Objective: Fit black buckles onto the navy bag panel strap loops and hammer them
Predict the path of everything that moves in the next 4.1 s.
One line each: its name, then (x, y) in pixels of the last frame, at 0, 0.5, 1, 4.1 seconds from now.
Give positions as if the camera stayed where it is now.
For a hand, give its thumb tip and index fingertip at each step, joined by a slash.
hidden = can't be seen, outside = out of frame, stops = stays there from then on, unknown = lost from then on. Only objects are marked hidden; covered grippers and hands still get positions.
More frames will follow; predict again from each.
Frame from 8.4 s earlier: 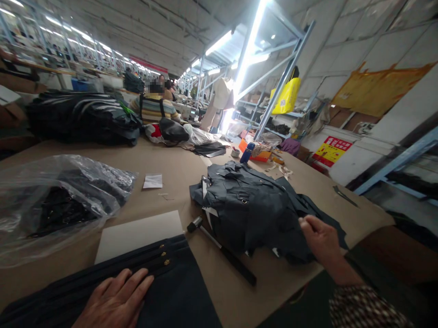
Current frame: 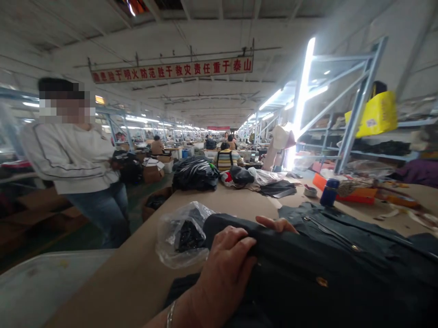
navy bag panel: (291, 273) outside outside (234, 327)
navy bag panel: (342, 239) (342, 239) (342, 239) outside

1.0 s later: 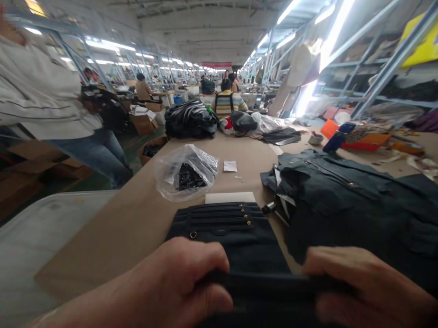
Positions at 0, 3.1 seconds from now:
navy bag panel: (267, 302) (230, 239)
navy bag panel: (332, 193) (251, 290)
left hand: (230, 283)/(222, 290) (228, 257)/(218, 267)

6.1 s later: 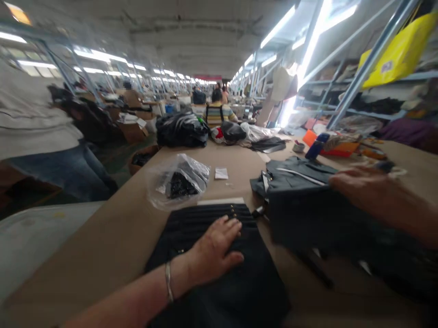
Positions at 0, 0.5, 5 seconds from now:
left hand: (241, 261)/(240, 229) (211, 279)/(197, 287) unknown

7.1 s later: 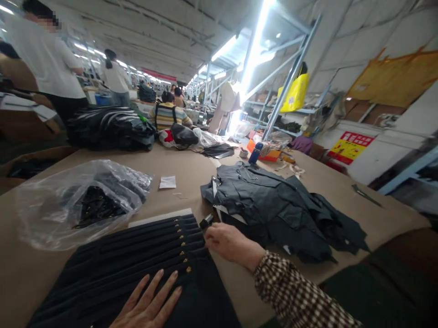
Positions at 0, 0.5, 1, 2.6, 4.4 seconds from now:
navy bag panel: (252, 190) (247, 180) (246, 203) outside (159, 262)
right hand: (208, 243)/(210, 240) (257, 183)/(258, 181) (261, 223)/(252, 220) (187, 301)/(179, 285) (287, 183)/(281, 174)

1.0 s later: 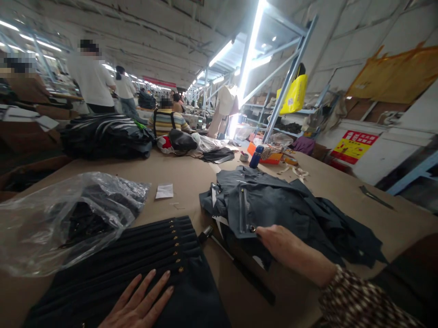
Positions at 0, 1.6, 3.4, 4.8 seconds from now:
navy bag panel: (248, 214) outside (157, 276) (157, 276)
navy bag panel: hidden hidden (273, 184) (269, 236)
left hand: outside/(173, 294) outside unknown
right hand: (265, 238)/(254, 234) outside (291, 188)/(284, 179) (266, 216)/(263, 215)

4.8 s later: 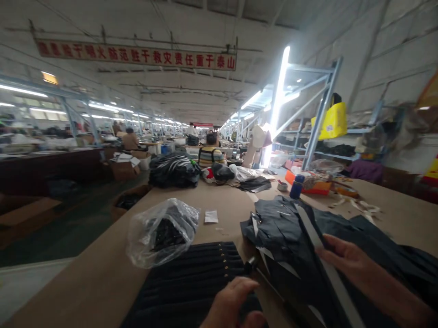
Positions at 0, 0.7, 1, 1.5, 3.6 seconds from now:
navy bag panel: (322, 269) outside (227, 310) outside outside
navy bag panel: hidden hidden hidden (302, 276) (337, 268)
left hand: (262, 322)/(262, 291) (239, 290)/(245, 282) (229, 271)/(234, 249) outside outside
right hand: (315, 248)/(312, 248) (253, 266)/(251, 271) (262, 258)/(265, 262) outside (347, 291)/(339, 289)

